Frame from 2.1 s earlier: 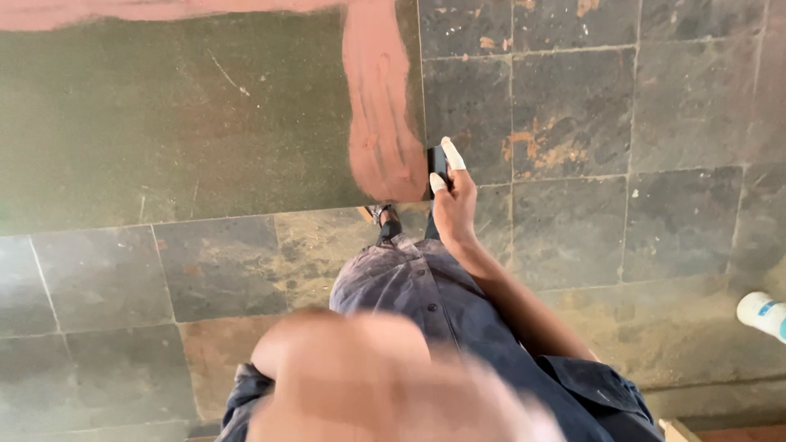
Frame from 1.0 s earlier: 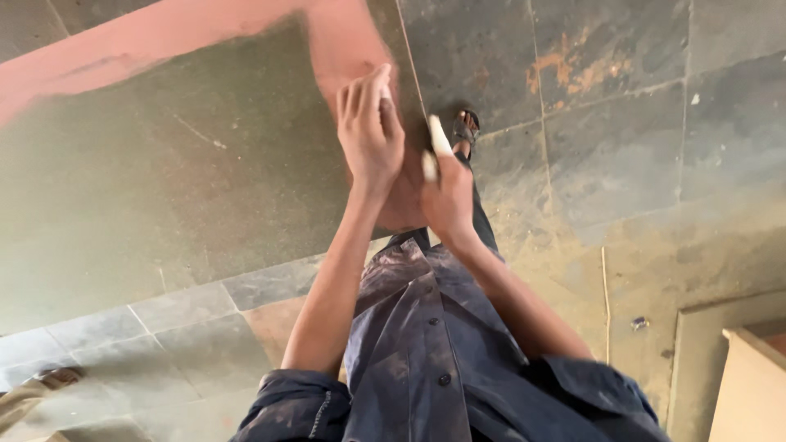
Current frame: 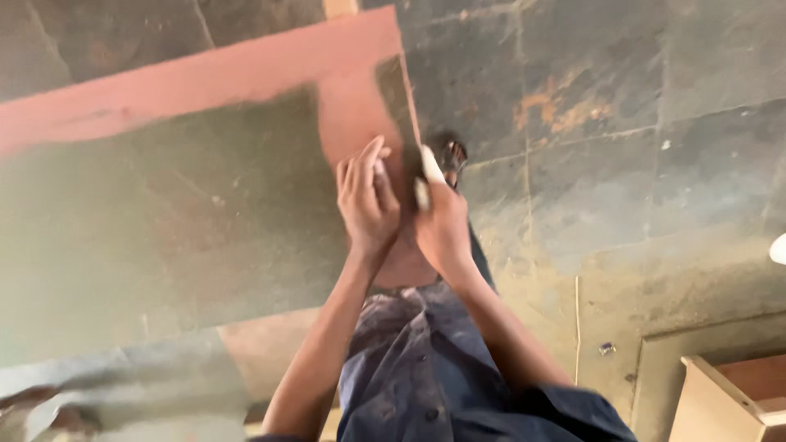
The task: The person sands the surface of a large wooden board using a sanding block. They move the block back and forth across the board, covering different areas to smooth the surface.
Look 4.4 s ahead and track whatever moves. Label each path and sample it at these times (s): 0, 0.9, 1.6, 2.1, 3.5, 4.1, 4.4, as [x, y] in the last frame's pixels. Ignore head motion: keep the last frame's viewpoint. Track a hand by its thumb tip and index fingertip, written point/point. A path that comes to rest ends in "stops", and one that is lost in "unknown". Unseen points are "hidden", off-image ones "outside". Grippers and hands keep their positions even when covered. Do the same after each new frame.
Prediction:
dark sanding block: [421, 182] [418, 153] [396, 32] [400, 37] [453, 277] [429, 256] [426, 251]
left hand: [376, 164]/[377, 141] [394, 154]/[376, 109] [389, 148]/[376, 104] [387, 149]/[379, 107] [431, 251]/[433, 242] [411, 240]/[431, 222] [413, 236]/[434, 217]
right hand: [420, 175]/[423, 130] [409, 135]/[414, 99] [392, 52]/[394, 46] [393, 58]/[393, 48] [457, 294]/[457, 265] [438, 276]/[433, 242] [434, 270]/[431, 259]

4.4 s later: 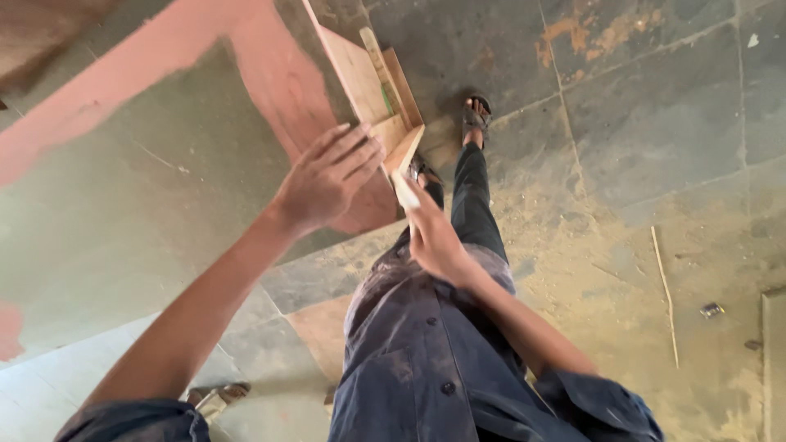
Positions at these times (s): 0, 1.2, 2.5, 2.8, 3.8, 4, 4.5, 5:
dark sanding block: [398, 193] [408, 224] hidden [392, 240] [509, 174] [425, 172] [421, 183] [501, 146]
left hand: [361, 171]/[379, 147] [359, 137]/[368, 121] [236, 18]/outside [251, 24]/outside [452, 232]/[442, 216] [459, 227]/[403, 177] [421, 176]/[385, 194] [498, 138]/[452, 155]
right hand: [413, 214]/[402, 200] [412, 245]/[405, 201] outside [415, 257]/[393, 212] [513, 176]/[499, 154] [433, 155]/[419, 141] [338, 105]/[324, 96] [313, 95]/[283, 87]

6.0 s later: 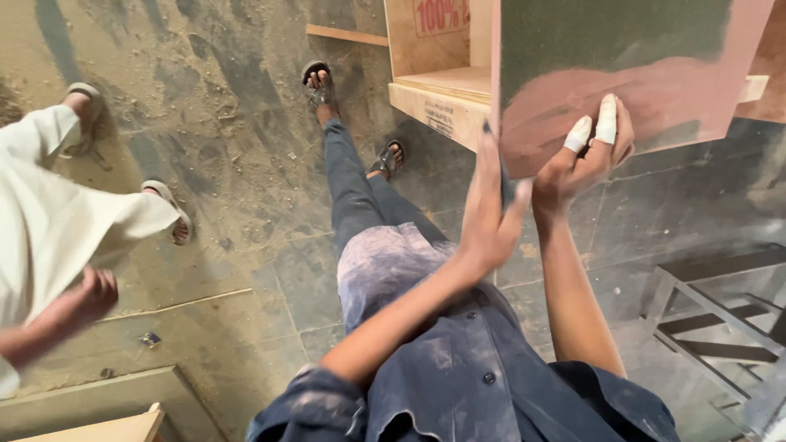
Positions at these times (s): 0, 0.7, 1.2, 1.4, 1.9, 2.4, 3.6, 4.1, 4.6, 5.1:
dark sanding block: [499, 166] [479, 181] [510, 245] [455, 193] [506, 140] outside hidden outside outside outside
left hand: [520, 180]/[484, 132] [492, 216]/[468, 176] [513, 231]/[495, 190] [468, 214]/[443, 180] [532, 132]/[491, 87] [537, 11]/outside unknown
right hand: [586, 123]/[606, 99] [591, 121]/[610, 98] [594, 121]/[615, 96] [594, 119]/[610, 94] [594, 117]/[615, 95] outside outside outside outside outside

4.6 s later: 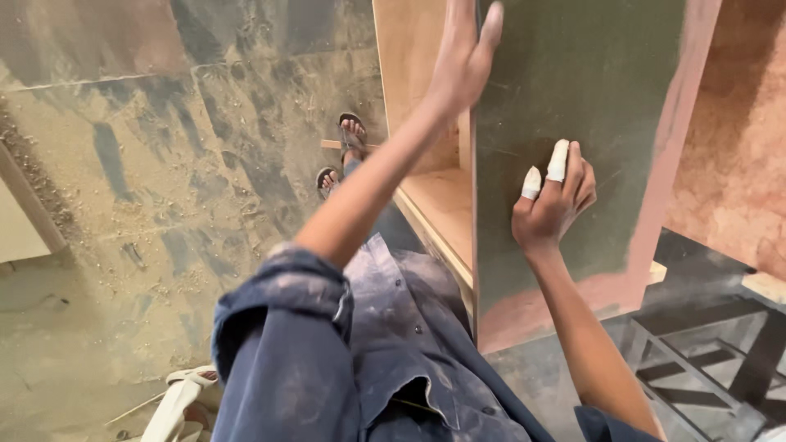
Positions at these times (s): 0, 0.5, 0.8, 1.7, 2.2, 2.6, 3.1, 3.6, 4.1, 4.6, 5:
dark sanding block: [476, 55] [476, 50] [477, 196] [480, 62] outside outside outside outside outside outside outside
right hand: [534, 171]/[563, 144] [535, 175]/[564, 148] [535, 175]/[566, 147] [523, 78]/[558, 32] outside outside outside outside outside outside outside

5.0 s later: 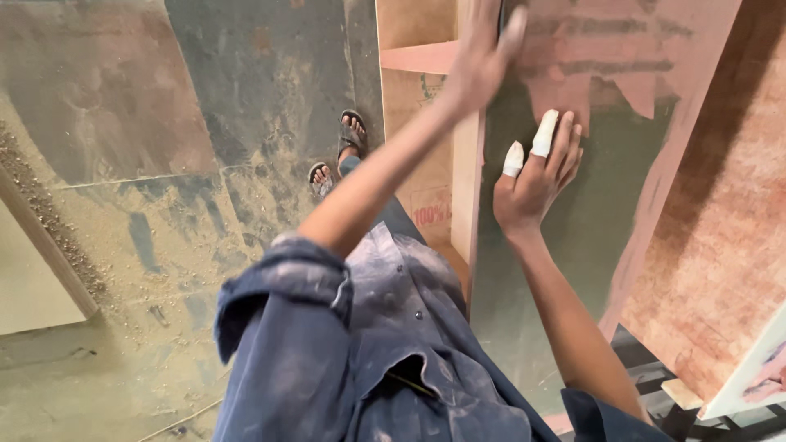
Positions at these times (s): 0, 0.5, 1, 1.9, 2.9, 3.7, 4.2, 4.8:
dark sanding block: [502, 17] outside outside outside outside outside outside outside
left hand: [535, 22]/outside outside outside outside outside outside outside outside
right hand: [517, 140]/[555, 105] [513, 154]/[550, 124] [503, 120]/[540, 83] outside outside outside outside outside

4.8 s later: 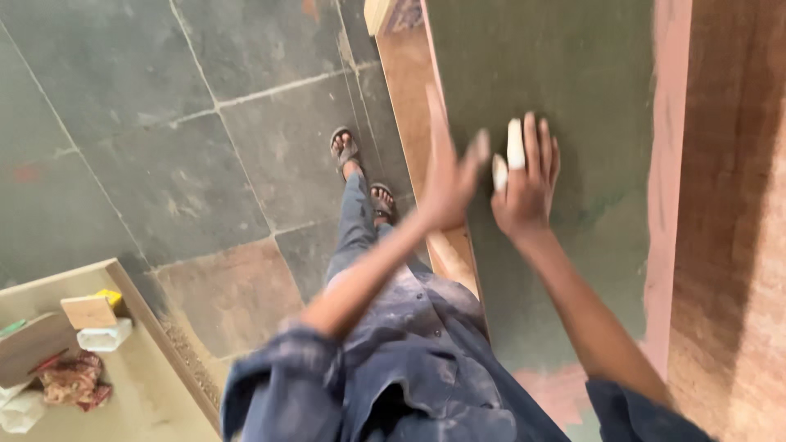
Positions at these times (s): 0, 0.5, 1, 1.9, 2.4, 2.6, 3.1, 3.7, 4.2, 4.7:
dark sanding block: [454, 133] [444, 85] [440, 63] outside outside outside outside outside outside outside
left hand: [482, 136]/[435, 88] [463, 101]/[426, 52] [461, 87]/[420, 29] outside outside outside outside outside outside unknown
right hand: [496, 154]/[517, 116] [492, 95]/[512, 54] [494, 91]/[515, 48] outside outside outside outside outside outside [498, 10]/outside

